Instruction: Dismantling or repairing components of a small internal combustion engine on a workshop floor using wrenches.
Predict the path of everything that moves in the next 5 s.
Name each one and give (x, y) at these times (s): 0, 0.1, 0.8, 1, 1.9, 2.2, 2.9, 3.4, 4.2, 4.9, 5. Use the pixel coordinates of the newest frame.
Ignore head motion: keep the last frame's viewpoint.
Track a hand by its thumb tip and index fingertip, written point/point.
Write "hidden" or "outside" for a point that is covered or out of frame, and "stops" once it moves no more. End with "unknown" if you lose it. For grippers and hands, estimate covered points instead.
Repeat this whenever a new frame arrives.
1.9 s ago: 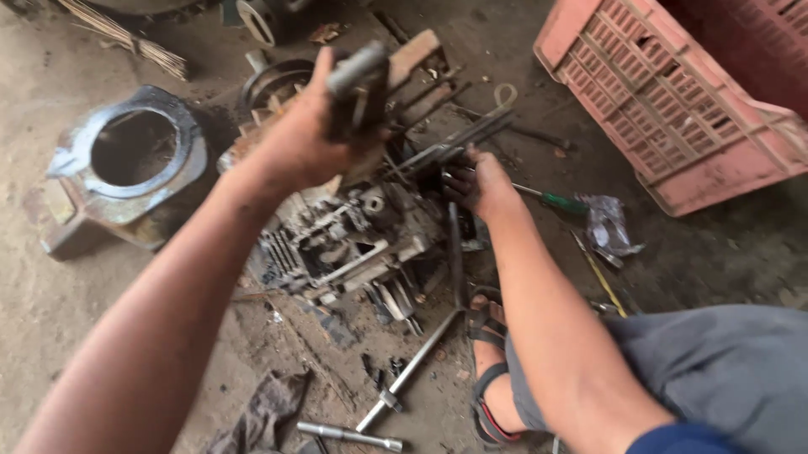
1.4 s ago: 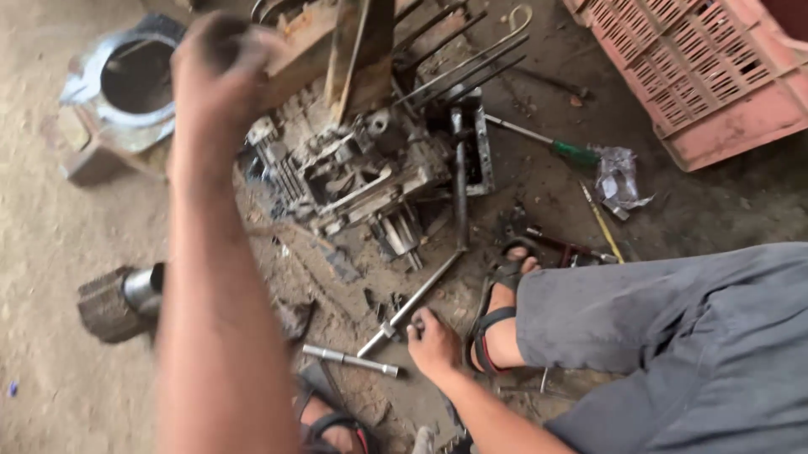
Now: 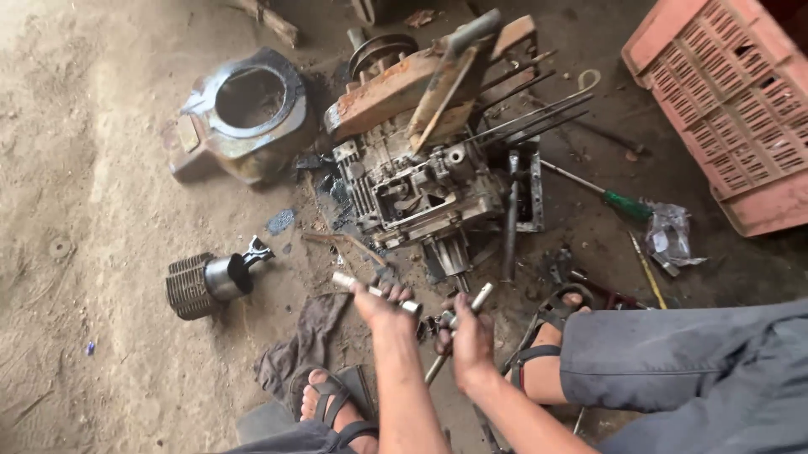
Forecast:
steel sliding T-handle bar: (458, 333) (463, 335) (508, 335) (506, 332) (515, 340) (511, 322) (459, 329) (449, 344) (472, 351) (481, 336) (483, 331)
chrome socket with extension bar: (376, 294) (398, 278) (429, 275) (434, 267) (468, 268) (475, 239) (403, 265) (390, 282) (412, 298) (408, 272) (412, 263)
dirty grey-brown rag: (303, 343) (303, 343) (303, 343) (303, 343) (303, 343) (303, 343) (287, 329) (282, 363) (409, 306) (369, 267) (370, 263)
left hand: (356, 283)/(375, 279) (373, 267)/(394, 270) (390, 269)/(423, 260) (388, 264)/(428, 252) (426, 249)/(466, 267) (355, 260)/(365, 266) (259, 324)/(263, 328) (270, 312)/(278, 304) (367, 258)/(360, 264) (316, 251)/(317, 238) (329, 245)/(322, 227)
right hand: (458, 296)/(444, 307) (465, 300)/(450, 311) (506, 284)/(488, 293) (498, 293)/(485, 298) (522, 291)/(499, 298) (546, 261)/(517, 277) (483, 266)/(449, 285) (455, 279)/(431, 296) (450, 292)/(429, 309) (481, 266)/(452, 286) (486, 265)/(456, 284)

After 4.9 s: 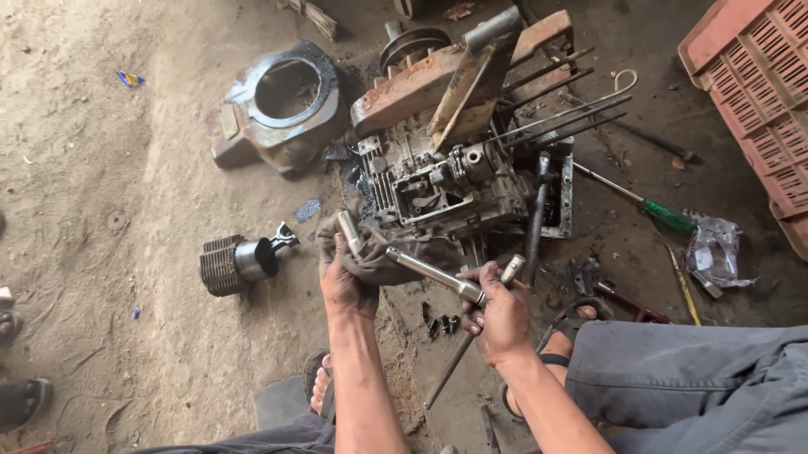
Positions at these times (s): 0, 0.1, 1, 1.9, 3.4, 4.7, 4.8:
steel sliding T-handle bar: (475, 330) (475, 325) (515, 299) (504, 310) (459, 370) (415, 346) (415, 342)
chrome socket with extension bar: (410, 262) (412, 253) (421, 233) (413, 248) (482, 270) (462, 273) (461, 270)
dirty grey-brown rag: (376, 256) (374, 251) (379, 250) (377, 262) (339, 326) stops
left hand: (332, 238)/(334, 226) (342, 232)/(337, 215) (342, 212)/(343, 194) (338, 208)/(354, 218) (436, 408)/(404, 410) (371, 351)/(366, 359) (369, 352)/(364, 358)
right hand: (491, 263)/(460, 282) (495, 262)/(464, 280) (528, 247)/(494, 264) (502, 261)/(477, 274) (512, 323)/(502, 324) (437, 388)/(454, 386) (452, 447)/(486, 398)

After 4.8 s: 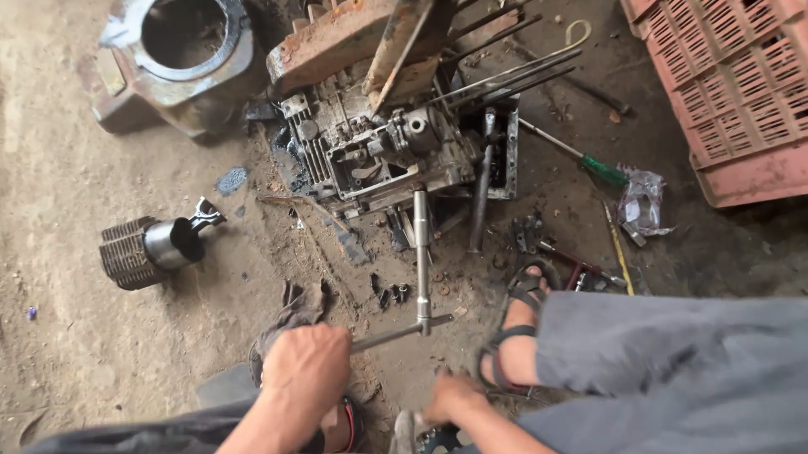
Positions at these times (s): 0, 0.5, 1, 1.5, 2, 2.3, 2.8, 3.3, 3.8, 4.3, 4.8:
steel sliding T-handle bar: (379, 338) (389, 351) (384, 324) (391, 340) (405, 338) (408, 340) (414, 334) (398, 343) (389, 352) (405, 335) (385, 333)
chrome socket with extension bar: (423, 255) (425, 256) (408, 235) (427, 239) (452, 251) (452, 242) (448, 239) (441, 254) (435, 269) (440, 254) (440, 241)
left hand: (329, 356)/(323, 363) (353, 372)/(347, 375) (353, 346)/(352, 356) (358, 364)/(350, 365) (361, 372)/(358, 361) (363, 365)/(359, 365) (371, 368)/(364, 371) (353, 382)/(350, 386) (349, 384)/(340, 387) (380, 379)/(359, 361) (464, 278)/(441, 266)
right hand: (421, 423)/(449, 367) (429, 413)/(439, 370) outside/(454, 449) (441, 369)/(444, 368) (502, 275)/(457, 269) (477, 271)/(452, 270) (466, 276)/(447, 273) (455, 283)/(441, 277) (468, 293)/(438, 296) (500, 262)/(496, 279) (505, 274)/(502, 287)

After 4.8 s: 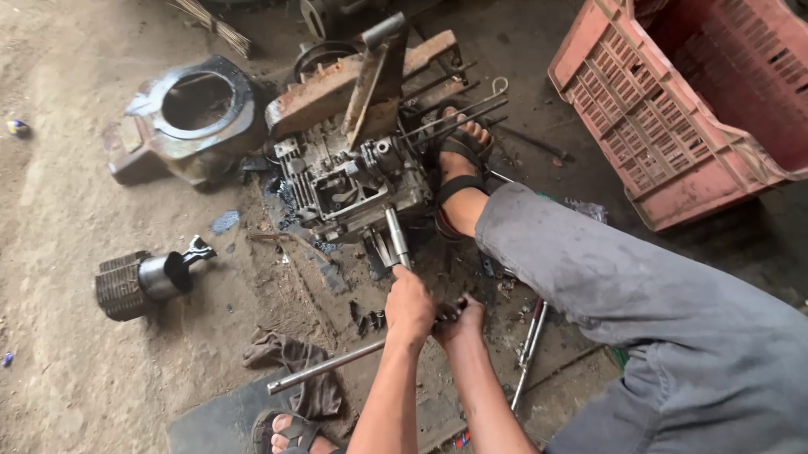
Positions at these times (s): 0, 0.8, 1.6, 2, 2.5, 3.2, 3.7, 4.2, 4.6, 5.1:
steel sliding T-handle bar: (360, 352) (383, 340) (399, 337) (395, 337) (395, 341) (391, 339) (391, 340) (392, 334) (392, 336) (397, 339)
left hand: (423, 285)/(404, 278) (432, 279)/(404, 287) (355, 339)/(354, 354) (354, 335)/(353, 351) (355, 340)/(353, 352) (352, 343)/(348, 354) (356, 347)/(349, 356) (360, 341)/(354, 355) (353, 337)/(347, 349) (364, 347)/(358, 354)
right hand: (465, 295)/(462, 304) (483, 301)/(479, 310) (476, 308)/(477, 314) (473, 302)/(476, 312) (470, 303)/(473, 310) (464, 305)/(471, 316) (464, 308)/(471, 315) (470, 300)/(475, 308) (464, 306)/(471, 311) (465, 297)/(470, 311)

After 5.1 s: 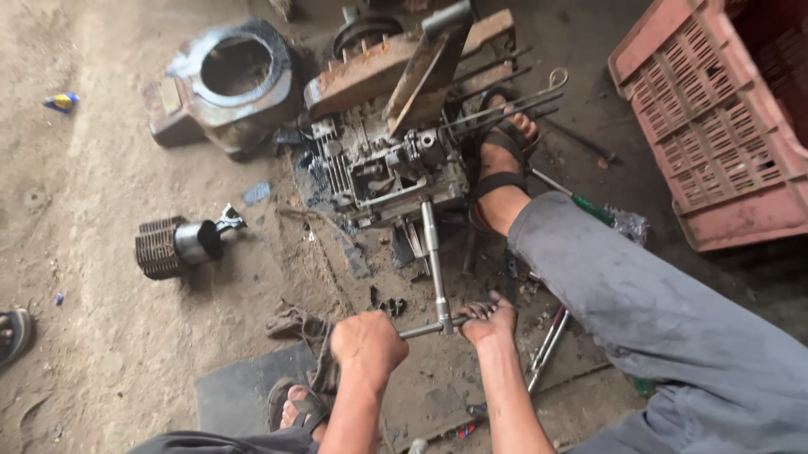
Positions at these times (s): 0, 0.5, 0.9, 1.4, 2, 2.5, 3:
steel sliding T-handle bar: (419, 332) (433, 332) (438, 326) (439, 339) (460, 327) (430, 328) (435, 328)
chrome socket with extension bar: (436, 262) (442, 263) (445, 261) (446, 271) (461, 262) (436, 253) (448, 244)
left hand: (387, 339)/(381, 345) (412, 352)/(401, 338) (415, 351)/(402, 338) (416, 359)/(404, 345) (449, 356)/(424, 339) (459, 295)/(449, 285) (540, 301)/(526, 291)
right hand: (492, 294)/(496, 309) (497, 288)/(496, 302) (500, 286)/(497, 300) (504, 298)/(501, 313) (489, 283)/(476, 281) (458, 285)/(451, 291) (440, 322)/(432, 332)

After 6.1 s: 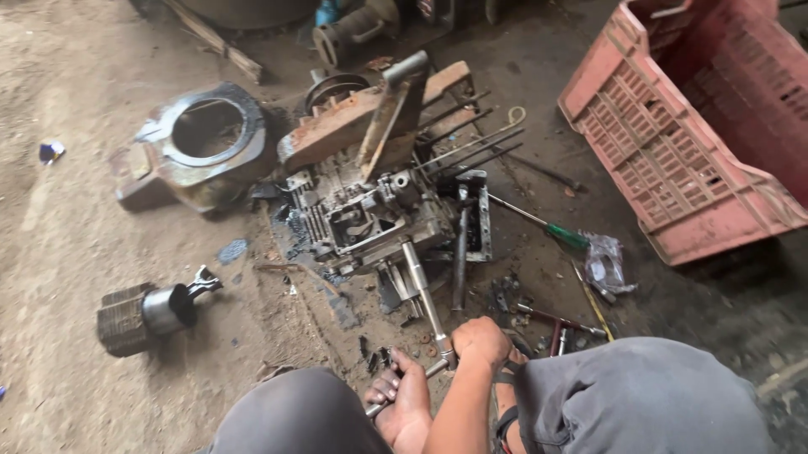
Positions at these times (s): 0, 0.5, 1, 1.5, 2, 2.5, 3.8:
steel sliding T-handle bar: (429, 372) (436, 370) (422, 384) (407, 390) (416, 395) (415, 383) (409, 393)
chrome socket with extension bar: (425, 296) (426, 296) (424, 304) (423, 317) (418, 321) (421, 309) (423, 311)
left hand: (509, 348)/(488, 338) (504, 334)/(492, 334) (514, 349)/(501, 350) (395, 389)/(382, 361) (372, 437)/(372, 415) (375, 421)/(357, 425) (361, 427)/(353, 428)

